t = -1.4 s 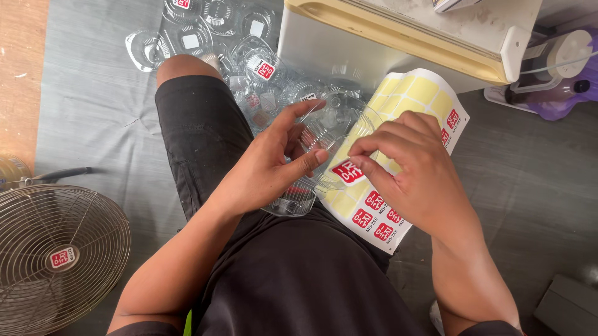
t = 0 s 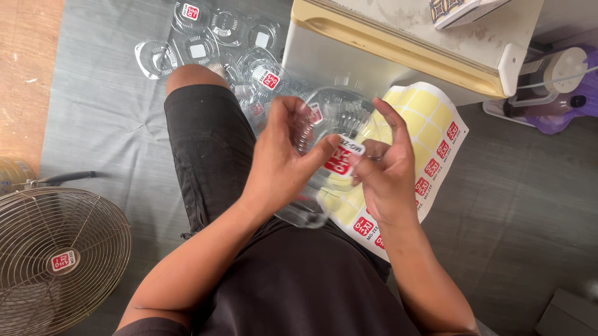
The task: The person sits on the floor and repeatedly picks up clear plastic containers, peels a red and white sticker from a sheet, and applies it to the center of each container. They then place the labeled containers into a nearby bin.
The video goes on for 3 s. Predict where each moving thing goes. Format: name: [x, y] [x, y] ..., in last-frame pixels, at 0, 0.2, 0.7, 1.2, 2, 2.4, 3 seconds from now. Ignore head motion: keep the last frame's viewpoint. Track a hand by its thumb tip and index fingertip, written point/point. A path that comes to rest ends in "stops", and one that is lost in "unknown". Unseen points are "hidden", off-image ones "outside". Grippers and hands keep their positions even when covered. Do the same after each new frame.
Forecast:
clear plastic container: [327, 151] [326, 155] [341, 148] [313, 84] hidden hidden hidden
red and white sticker: [343, 157] [345, 157] [349, 158] [313, 77] hidden hidden hidden
yellow sticker sheet: [411, 161] [411, 161] [411, 161] [403, 168] [521, 224] [493, 219] [506, 176]
left hand: [336, 141]/[302, 111] [337, 153]/[310, 109] [331, 169]/[326, 109] [287, 108]/[259, 95] [392, 234]/[412, 184] [417, 263]/[455, 208] [427, 239]/[421, 144]
right hand: [347, 162]/[378, 98] [337, 166]/[398, 94] [354, 162]/[370, 107] [435, 172]/[449, 165] [499, 248]/[502, 216] [468, 250]/[472, 221] [487, 192]/[504, 180]

